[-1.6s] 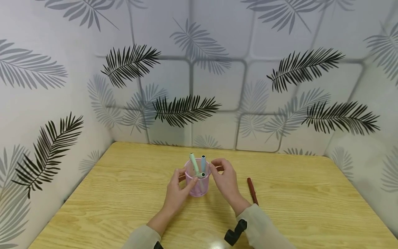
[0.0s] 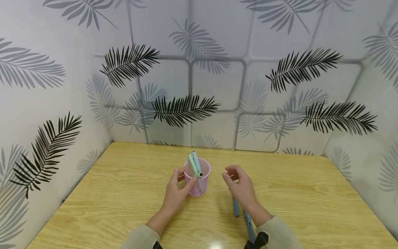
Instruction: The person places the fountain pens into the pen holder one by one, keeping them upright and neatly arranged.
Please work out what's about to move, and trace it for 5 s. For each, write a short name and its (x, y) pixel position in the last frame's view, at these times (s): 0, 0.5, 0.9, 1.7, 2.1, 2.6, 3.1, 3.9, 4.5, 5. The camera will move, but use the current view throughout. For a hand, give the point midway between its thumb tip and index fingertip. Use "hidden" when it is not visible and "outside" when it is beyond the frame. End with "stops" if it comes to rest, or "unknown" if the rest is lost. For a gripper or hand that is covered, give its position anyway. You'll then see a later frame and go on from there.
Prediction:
right hand: (222, 168) (229, 168) (236, 170) (247, 175) (249, 179) (250, 182) (249, 184) (249, 186) (250, 183) (248, 181)

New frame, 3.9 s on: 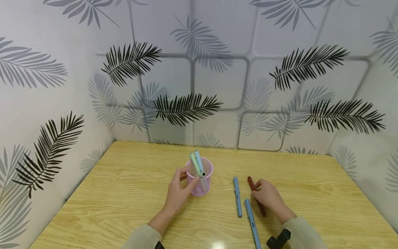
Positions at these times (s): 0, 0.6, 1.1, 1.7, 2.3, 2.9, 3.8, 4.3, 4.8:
dark red fountain pen: (257, 196) (258, 194) (257, 192) (253, 187) (248, 179) (243, 171) (232, 158) (226, 152) (218, 149)
right hand: (252, 185) (253, 183) (251, 181) (247, 176) (243, 169) (239, 163) (230, 151) (224, 147) (219, 144)

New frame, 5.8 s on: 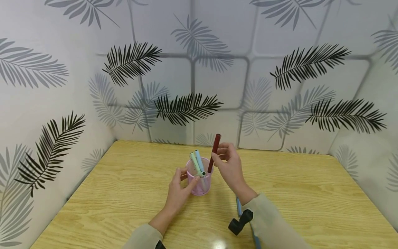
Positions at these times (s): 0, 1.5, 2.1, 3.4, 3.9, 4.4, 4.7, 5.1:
dark red fountain pen: (214, 154) (206, 171) stops
right hand: (214, 149) (215, 157) (219, 159) (230, 172) (235, 177) (240, 184) (242, 187) (244, 191)

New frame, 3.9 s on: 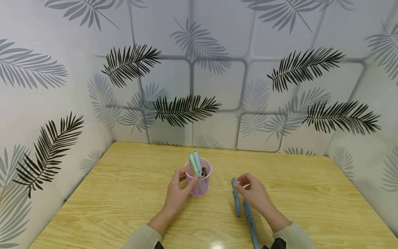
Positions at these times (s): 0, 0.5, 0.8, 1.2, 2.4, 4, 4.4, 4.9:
gray-blue fountain pen: (251, 224) (251, 224) (251, 224) (251, 224) (256, 225) (258, 219) (258, 217) (256, 212)
right hand: (234, 178) (238, 184) (240, 188) (242, 191) (243, 199) (245, 192) (246, 189) (245, 184)

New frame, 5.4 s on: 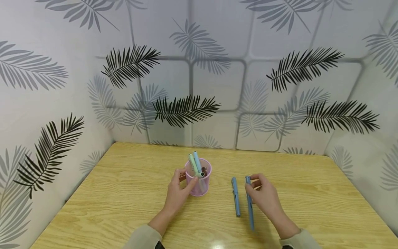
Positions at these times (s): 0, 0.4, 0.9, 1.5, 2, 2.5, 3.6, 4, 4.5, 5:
gray-blue fountain pen: (250, 203) (248, 198) (245, 192) (240, 185) (236, 179) (231, 173) (220, 156) (219, 152) (215, 154) (212, 161)
right hand: (244, 177) (243, 174) (242, 169) (240, 165) (235, 160) (232, 154) (224, 141) (223, 139) (220, 141) (218, 148)

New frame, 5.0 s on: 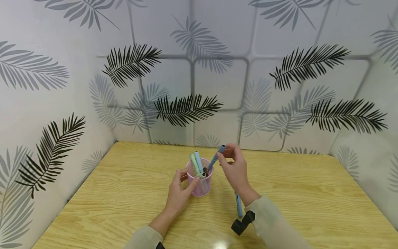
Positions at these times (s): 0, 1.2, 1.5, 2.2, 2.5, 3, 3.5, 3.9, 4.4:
gray-blue fountain pen: (213, 161) (208, 171) stops
right hand: (220, 148) (226, 153) (228, 156) (234, 163) (235, 166) (238, 171) (237, 175) (235, 180) (233, 183)

